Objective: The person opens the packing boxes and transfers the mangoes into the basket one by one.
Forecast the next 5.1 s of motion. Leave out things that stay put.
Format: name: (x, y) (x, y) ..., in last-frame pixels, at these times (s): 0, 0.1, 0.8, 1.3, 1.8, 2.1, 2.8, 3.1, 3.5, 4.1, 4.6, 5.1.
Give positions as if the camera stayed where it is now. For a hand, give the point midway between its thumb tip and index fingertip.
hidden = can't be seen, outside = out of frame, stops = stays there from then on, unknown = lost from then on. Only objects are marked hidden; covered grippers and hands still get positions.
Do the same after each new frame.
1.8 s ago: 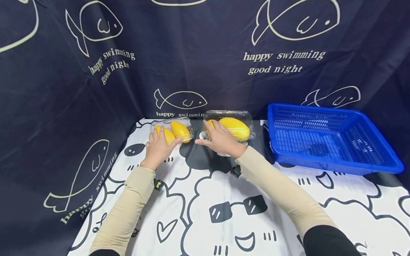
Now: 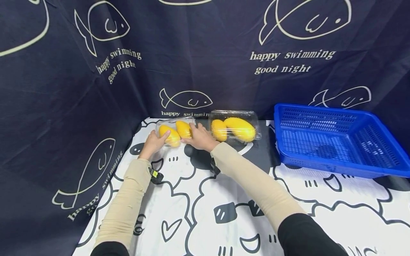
clear plastic clamshell box: (176, 132) (176, 132) (177, 132) (176, 132) (176, 134) (176, 131) (177, 127) (178, 127) (184, 129) (196, 134) (204, 139) (213, 146)
yellow mango: (184, 130) (184, 130) (184, 130) (184, 131) (184, 131) (184, 130) (186, 126) (188, 126) (194, 129) (207, 133) (215, 138) (224, 146)
yellow mango: (170, 136) (170, 136) (170, 136) (169, 136) (168, 135) (168, 133) (169, 130) (170, 130) (175, 133) (187, 136) (195, 142) (203, 147)
left hand: (163, 130) (162, 131) (164, 135) (164, 135) (162, 133) (161, 131) (162, 128) (163, 128) (168, 130) (179, 136) (187, 142) (195, 148)
right hand: (189, 131) (189, 131) (191, 130) (192, 131) (191, 132) (193, 129) (198, 125) (200, 124) (207, 126) (221, 130) (232, 138) (241, 147)

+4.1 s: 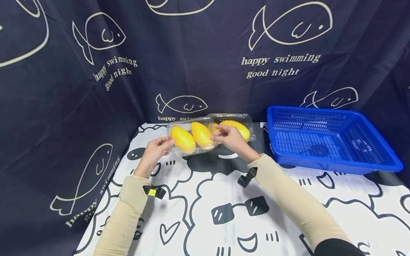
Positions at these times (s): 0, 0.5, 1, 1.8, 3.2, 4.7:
clear plastic clamshell box: (192, 137) (200, 141) (209, 148) (219, 160) (219, 164) (219, 164)
yellow mango: (202, 135) (211, 140) (219, 147) (229, 160) stops
yellow mango: (183, 139) (191, 144) (199, 149) (209, 161) stops
left hand: (175, 139) (183, 145) (191, 150) (202, 162) (203, 166) (212, 182)
right hand: (216, 133) (227, 140) (236, 148) (246, 162) (246, 169) (244, 182)

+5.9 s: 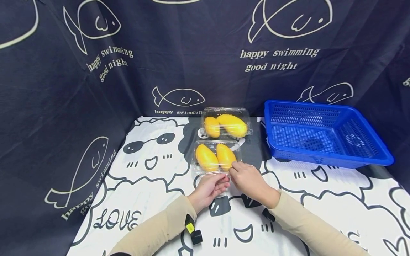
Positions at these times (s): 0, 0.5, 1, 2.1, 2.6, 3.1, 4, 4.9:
left hand: (231, 175) (232, 174) (233, 174) (230, 176) (229, 172) (222, 170) (213, 169) (213, 170)
right hand: (238, 175) (236, 177) (240, 174) (239, 161) (244, 163) (242, 162) (245, 162) (225, 165)

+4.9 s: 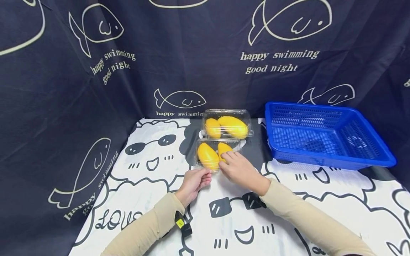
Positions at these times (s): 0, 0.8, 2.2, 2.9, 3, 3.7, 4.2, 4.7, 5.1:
yellow mango: (227, 154) (227, 154) (227, 154) (227, 154) (227, 154) (227, 154) (227, 154) (232, 163) (232, 167)
yellow mango: (208, 156) (208, 156) (208, 156) (208, 156) (208, 156) (208, 156) (208, 156) (212, 163) (212, 167)
left hand: (214, 172) (214, 173) (214, 174) (202, 165) (201, 163) (203, 160) (203, 162) (203, 165) (203, 169)
right hand: (226, 166) (215, 167) (227, 156) (238, 152) (238, 151) (247, 139) (248, 128) (250, 121) (251, 120)

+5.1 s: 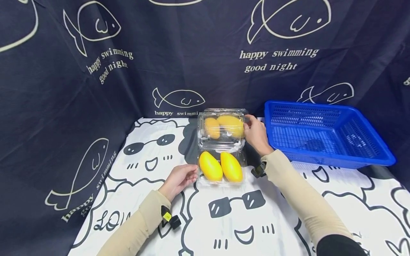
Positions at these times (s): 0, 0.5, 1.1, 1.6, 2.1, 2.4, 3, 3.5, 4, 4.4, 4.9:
right hand: (250, 119) (248, 123) (242, 133) (239, 145) (235, 153) (232, 159) (230, 168) stops

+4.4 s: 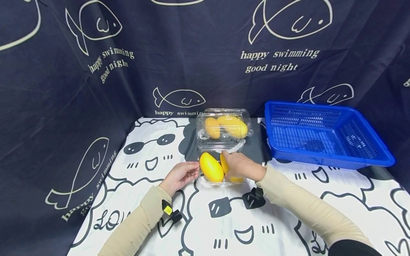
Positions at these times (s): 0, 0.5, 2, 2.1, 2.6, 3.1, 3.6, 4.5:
yellow mango: (232, 167) (231, 165) (234, 156) (235, 153) (241, 142) (249, 132) (259, 125) (270, 120)
right hand: (228, 170) (227, 167) (230, 156) (232, 153) (241, 140) (248, 130) (258, 123) (269, 118)

